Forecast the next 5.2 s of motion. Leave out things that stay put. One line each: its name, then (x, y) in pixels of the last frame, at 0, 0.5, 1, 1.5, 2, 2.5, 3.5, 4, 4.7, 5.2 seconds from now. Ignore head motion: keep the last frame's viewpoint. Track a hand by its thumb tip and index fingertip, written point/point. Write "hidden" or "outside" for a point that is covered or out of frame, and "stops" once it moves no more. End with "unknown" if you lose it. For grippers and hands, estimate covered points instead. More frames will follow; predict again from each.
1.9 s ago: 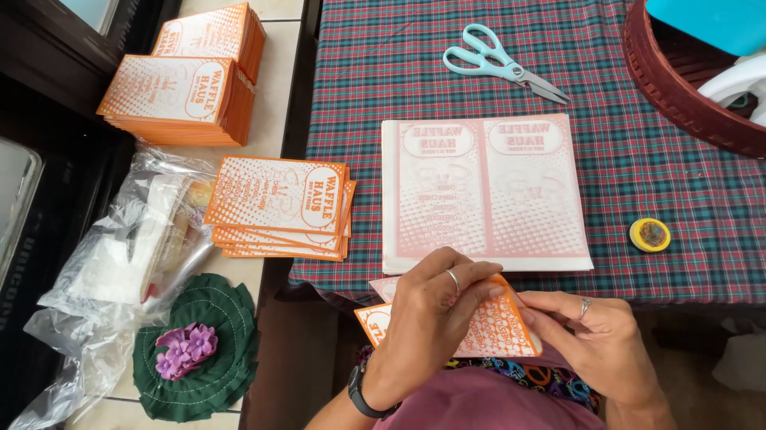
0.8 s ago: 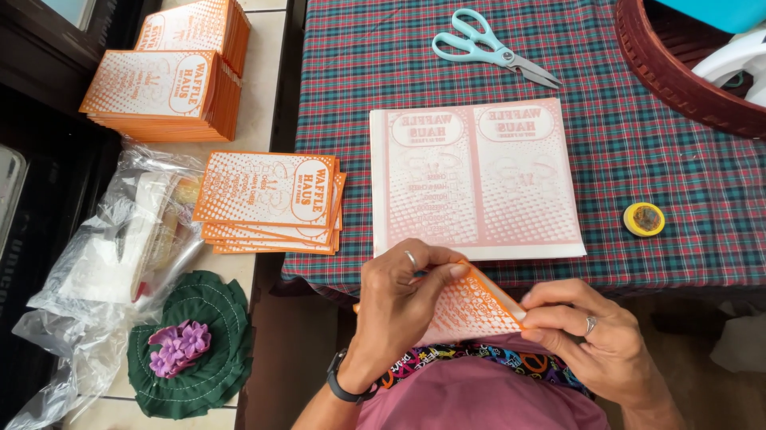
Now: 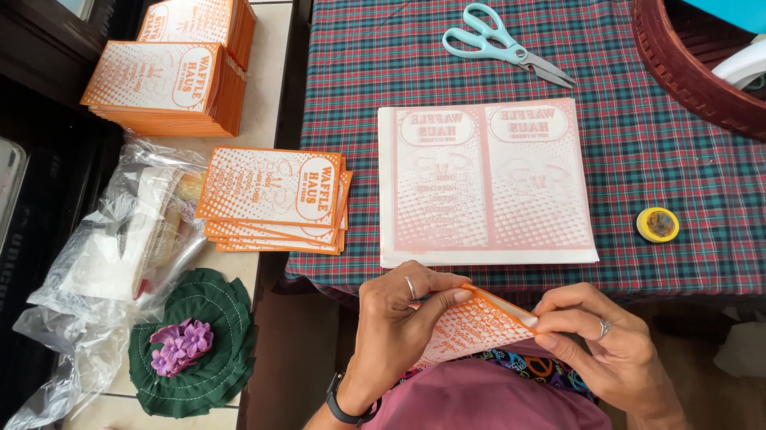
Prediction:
folded orange Waffle Haus wrapper: (472, 327) (474, 332) (518, 159) (473, 175) (471, 172) (473, 171) (471, 168) (471, 165) (472, 168) (471, 176)
small round yellow cap: (657, 225) (657, 225) (657, 225) (657, 225) (657, 225) (657, 225) (505, 218) (528, 215) (517, 192) (505, 154)
left hand: (465, 291)/(465, 284) (463, 294)/(466, 295) (527, 324)/(541, 295) (439, 260)/(451, 249) (451, 254)/(448, 250) (449, 240)/(445, 246) (441, 245)/(467, 238) (445, 241)/(468, 236) (453, 257)/(502, 240) (452, 249)/(505, 239)
right hand: (542, 338)/(534, 330) (531, 341)/(534, 305) (649, 259)/(663, 262) (528, 244)/(515, 242) (526, 240)/(511, 238) (542, 246)/(525, 238) (481, 244)/(483, 222) (498, 242)/(500, 227) (510, 210)/(506, 187) (499, 166)/(494, 143)

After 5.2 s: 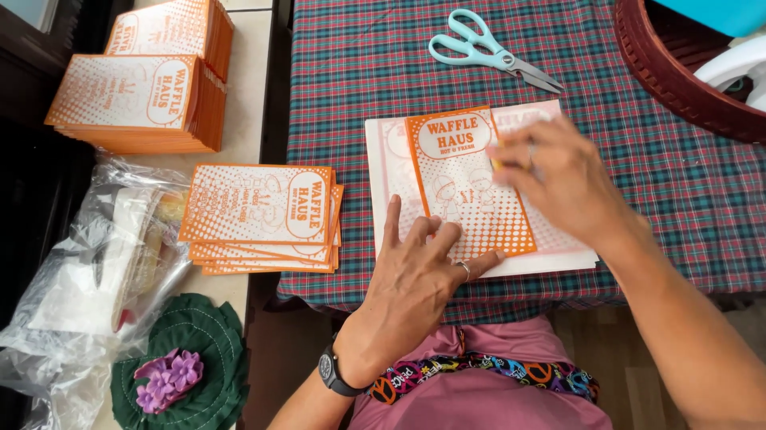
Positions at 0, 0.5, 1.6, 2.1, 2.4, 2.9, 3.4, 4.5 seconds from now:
folded orange Waffle Haus wrapper: (469, 185) (475, 193) (473, 192) (460, 224) (317, 157) (259, 195) stops
small round yellow cap: (503, 161) (502, 114) (656, 221) stops
pale pink printed Waffle Haus sheet: (545, 227) (545, 227) (545, 227) (545, 227) (545, 227) (545, 227) (495, 196) (493, 185)
left hand: (453, 262)/(507, 250) (452, 273)/(507, 259) (455, 279)/(518, 249) (453, 307)/(463, 293) (200, 234)/(214, 212) (238, 214)/(212, 203) (411, 285)/(403, 259) (419, 282)/(397, 256)
right hand: (496, 174)/(490, 150) (488, 128)/(487, 97) (640, 219)/(646, 198) (645, 217)/(649, 201) (640, 215)/(651, 196) (629, 233)/(659, 203) (567, 271)/(571, 236) (571, 270)/(596, 226)

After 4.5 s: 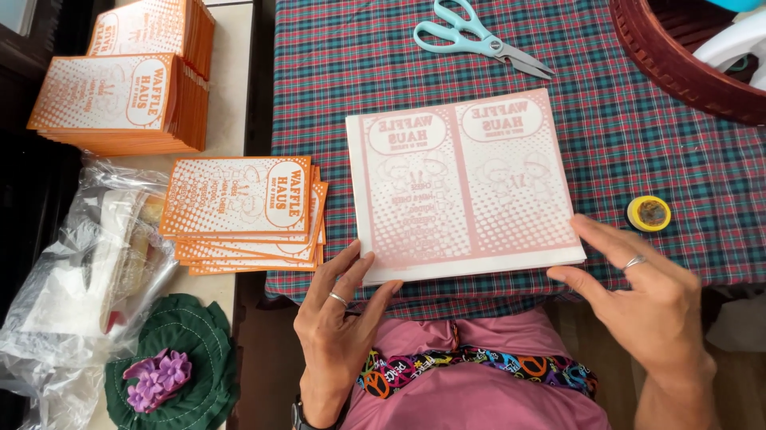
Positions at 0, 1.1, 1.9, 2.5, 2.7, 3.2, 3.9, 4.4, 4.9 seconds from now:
left hand: (395, 284)/(370, 260) (411, 296)/(359, 255) (387, 286)/(371, 269) (397, 286)/(373, 270) (428, 280)/(388, 259) (473, 269)/(464, 254) (475, 271)/(462, 255) (473, 261)/(463, 254) (468, 260)/(462, 253)
right hand: (553, 269)/(577, 224) (518, 190)/(520, 128) (552, 269)/(562, 226) (552, 269)/(563, 230) (553, 271)/(561, 237) (567, 285)/(572, 229) (521, 270)/(518, 250) (497, 262)/(496, 251) (492, 268)/(497, 250)

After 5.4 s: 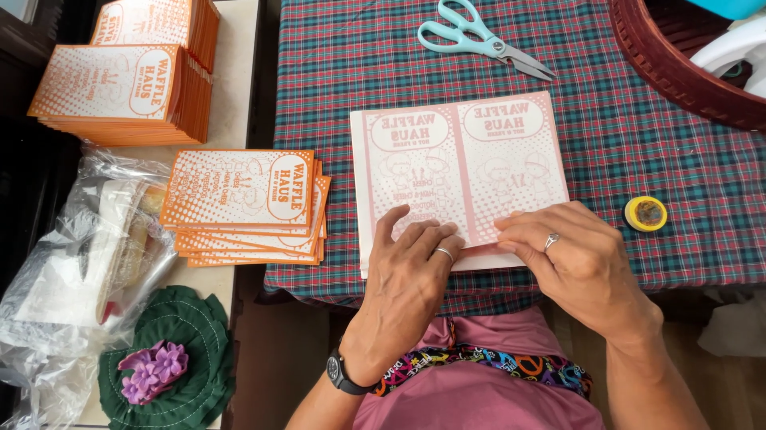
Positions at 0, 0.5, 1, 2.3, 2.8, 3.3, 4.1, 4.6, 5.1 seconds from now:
pale pink printed Waffle Haus sheet: (463, 179) (463, 180) (463, 177) (461, 182) (465, 186) (467, 181) (492, 151) (511, 160) (503, 154)
left hand: (451, 243)/(457, 241) (464, 253)/(457, 245) (469, 245)/(459, 246) (443, 240)/(453, 248) (497, 282)/(455, 251) (451, 250)/(457, 255) (416, 179)/(409, 154) (417, 187)/(410, 175) (418, 191)/(408, 165)
right hand: (506, 236)/(502, 238) (507, 263)/(500, 243) (511, 236)/(501, 229) (567, 266)/(560, 234) (566, 221)/(575, 200) (611, 137)/(594, 148) (629, 202)/(693, 174) (568, 186)/(602, 159) (561, 173)/(595, 149)

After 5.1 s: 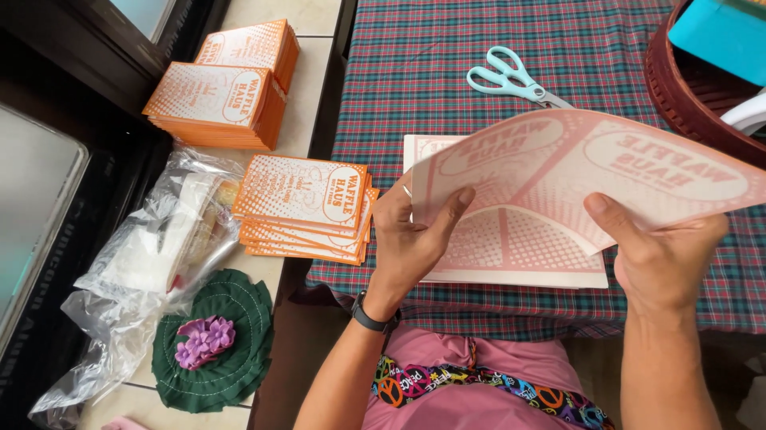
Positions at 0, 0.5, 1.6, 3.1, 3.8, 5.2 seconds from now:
pale pink printed Waffle Haus sheet: (541, 170) (541, 171) (544, 172) (508, 178) (501, 189) (505, 192)
left hand: (467, 190)/(459, 169) (467, 193)/(461, 177) (473, 190)/(465, 184) (477, 252)/(490, 241) (480, 259)/(485, 256) (426, 254)/(423, 250)
right hand: (592, 194)/(624, 175) (584, 194)/(627, 163) (584, 201)/(602, 186) (602, 217)/(625, 182) (501, 248)/(505, 257) (495, 258)/(496, 260)

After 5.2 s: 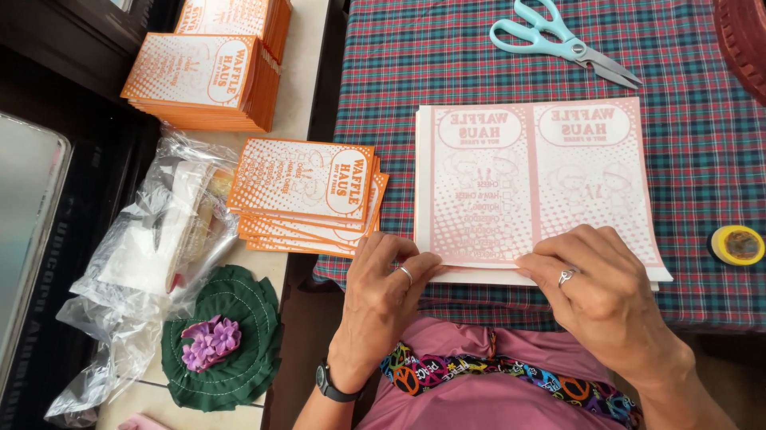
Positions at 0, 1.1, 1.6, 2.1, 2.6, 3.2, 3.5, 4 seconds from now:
left hand: (439, 259)/(436, 256) (438, 255)/(426, 264) (439, 254)/(428, 260) (439, 255)/(430, 262) (436, 255)/(406, 252) (447, 285)/(458, 265) (443, 294)/(461, 259) (454, 301)/(499, 266)
right hand: (520, 263)/(522, 267) (523, 267)/(522, 265) (522, 266)/(520, 261) (523, 270)/(520, 264) (525, 269)/(517, 261) (520, 267)/(514, 257) (517, 266)/(516, 257) (553, 267)/(563, 267)

